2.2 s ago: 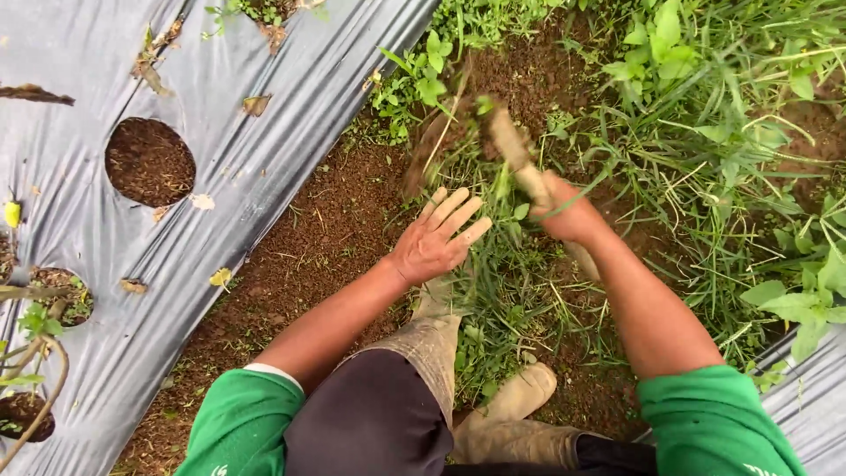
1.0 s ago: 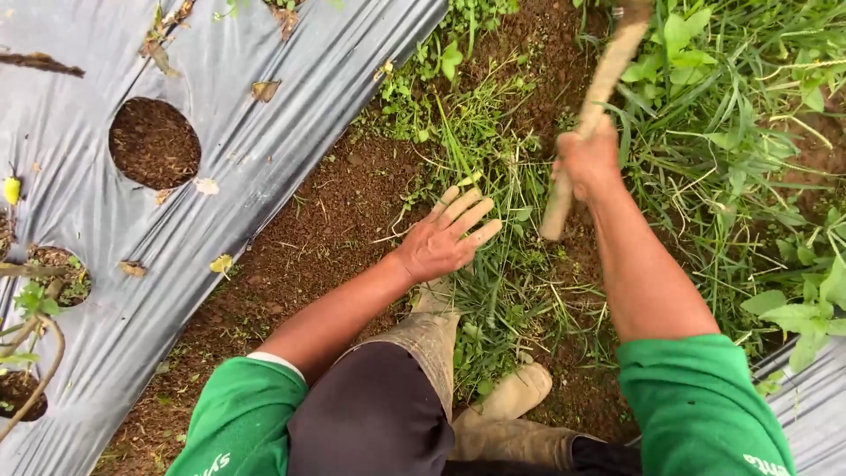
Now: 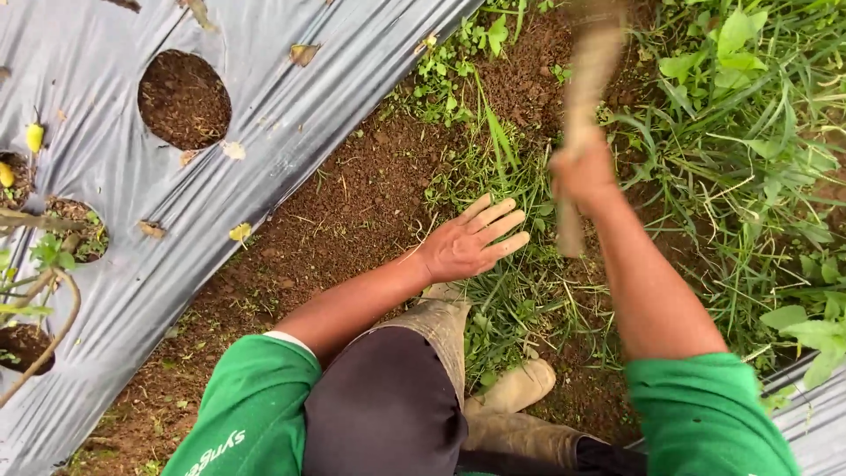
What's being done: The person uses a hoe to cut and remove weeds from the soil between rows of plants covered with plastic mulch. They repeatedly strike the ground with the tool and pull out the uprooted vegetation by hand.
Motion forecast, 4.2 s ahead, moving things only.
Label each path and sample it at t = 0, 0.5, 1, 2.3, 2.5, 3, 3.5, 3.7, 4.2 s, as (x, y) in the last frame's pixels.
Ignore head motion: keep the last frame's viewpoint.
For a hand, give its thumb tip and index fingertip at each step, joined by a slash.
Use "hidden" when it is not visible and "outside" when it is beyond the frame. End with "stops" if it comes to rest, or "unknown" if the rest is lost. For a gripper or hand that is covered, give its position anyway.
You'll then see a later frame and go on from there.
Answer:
sickle-shaped hoe with wooden handle: (582, 112) (529, 148) (526, 181) (576, 178) (572, 142) (551, 177) (561, 140) (562, 188) (664, 138)
left hand: (500, 247)/(535, 243) (500, 253)/(535, 248) (501, 256)/(534, 248) (510, 296)/(547, 290) stops
right hand: (559, 167)/(564, 155) (550, 187)/(558, 168) (560, 211)/(551, 195) (602, 214)/(601, 199) (575, 190)/(584, 167) (583, 194)/(588, 186) (567, 186)/(569, 161) (598, 199)/(588, 196) (648, 188)/(659, 170)

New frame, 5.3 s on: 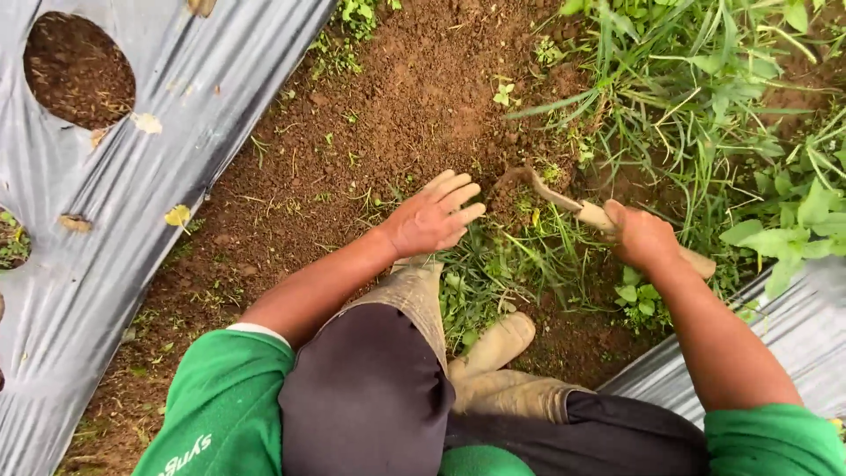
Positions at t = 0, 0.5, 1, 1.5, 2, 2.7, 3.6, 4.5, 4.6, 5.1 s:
sickle-shaped hoe with wooden handle: (591, 214) (574, 131) (632, 85) (611, 177) (451, 164) (621, 203) (577, 195) (565, 195) (566, 192) (565, 201)
left hand: (462, 222)/(491, 203) (467, 234)/(480, 211) (463, 237)/(484, 221) (456, 252)/(472, 236) (409, 264)/(418, 255) (419, 163)/(420, 169) outside (334, 41)/(341, 42) (335, 47)/(339, 47) (381, 66)/(357, 101)
right hand: (611, 236)/(615, 224) (592, 175)/(594, 157) (611, 145)/(617, 131) (629, 206)/(631, 196) (480, 186)/(478, 172) (630, 230)/(639, 221) (547, 253)/(564, 258) (540, 252)/(548, 251) stops

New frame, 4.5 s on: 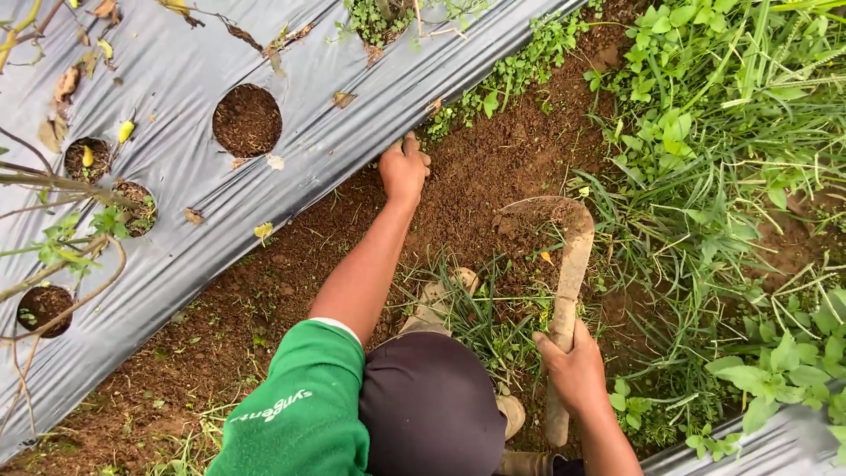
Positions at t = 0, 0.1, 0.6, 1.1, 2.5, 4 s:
left hand: (413, 139)/(418, 140) (413, 143)/(415, 143) (443, 163)/(417, 182) (454, 201)/(445, 216) (488, 192)/(477, 205) (475, 102)/(483, 95)

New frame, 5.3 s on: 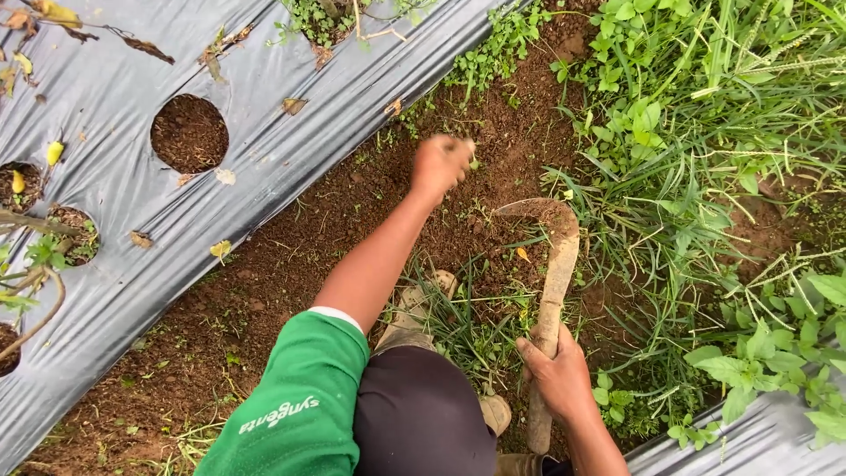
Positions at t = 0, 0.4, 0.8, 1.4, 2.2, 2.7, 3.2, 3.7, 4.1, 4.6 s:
small broad-leaved weed sprig: (471, 159) (466, 193) (466, 193) hidden hidden hidden hidden hidden hidden hidden
left hand: (469, 146)/(469, 157) (459, 108)/(428, 90) (462, 96)/(453, 83) (486, 170)/(481, 169) (436, 140)/(444, 150) (442, 148)/(449, 158) (464, 125)/(472, 135) (481, 126)/(488, 134) (489, 62)/(488, 76) (460, 175)/(482, 164)

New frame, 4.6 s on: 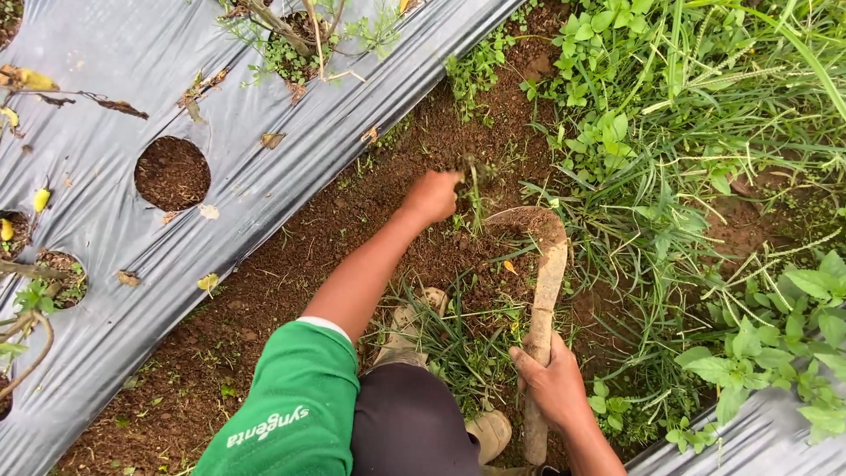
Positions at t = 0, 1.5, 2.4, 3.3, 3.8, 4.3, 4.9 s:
sickle-shaped hoe with wooden handle: (543, 307) (546, 304) (549, 302) (549, 301) (550, 299) (551, 300) (565, 302)
left hand: (442, 196)/(463, 183) (461, 97)/(471, 110) (488, 52)/(493, 60) (474, 60)/(476, 80) (513, 141)/(495, 152) (478, 90)/(492, 67) (482, 109)/(481, 110)
right hand: (515, 351)/(519, 349) (517, 348)/(521, 346) (519, 346)/(524, 341) (521, 344)/(524, 340) (522, 342)/(525, 338) (523, 342)/(526, 338) (530, 344)/(534, 342)

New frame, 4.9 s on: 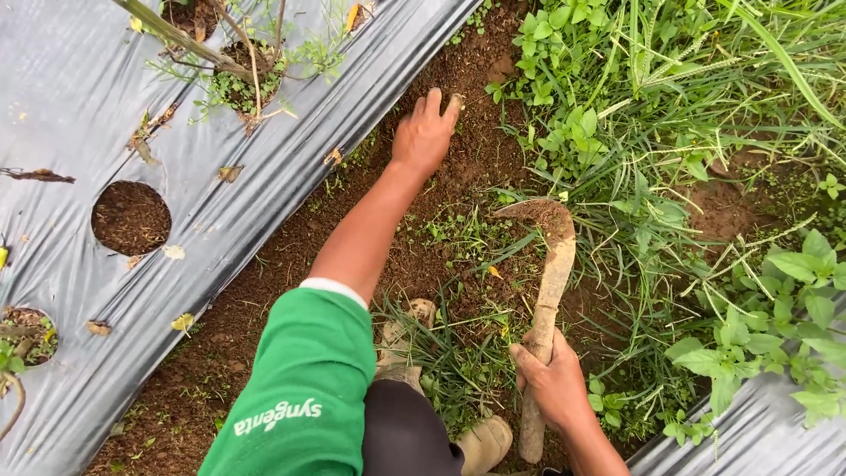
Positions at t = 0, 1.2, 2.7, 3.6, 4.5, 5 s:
sickle-shaped hoe with wooden handle: (547, 301) (500, 307) (500, 303) (522, 307) (508, 308) (519, 312)
clump of small-leaved weeds: (234, 90) (234, 90) (169, 19) hidden hidden hidden
left hand: (446, 111)/(447, 112) (259, 105)/(203, 54) (194, 29)/(203, 24) (293, 153)/(296, 157) (197, 33)/(192, 37) (261, 149)/(293, 158)
right hand: (516, 348)/(520, 346) (470, 360)/(479, 358) (472, 356)/(476, 351) (486, 358)/(492, 352) (476, 359)/(482, 354) (485, 363)/(490, 359)

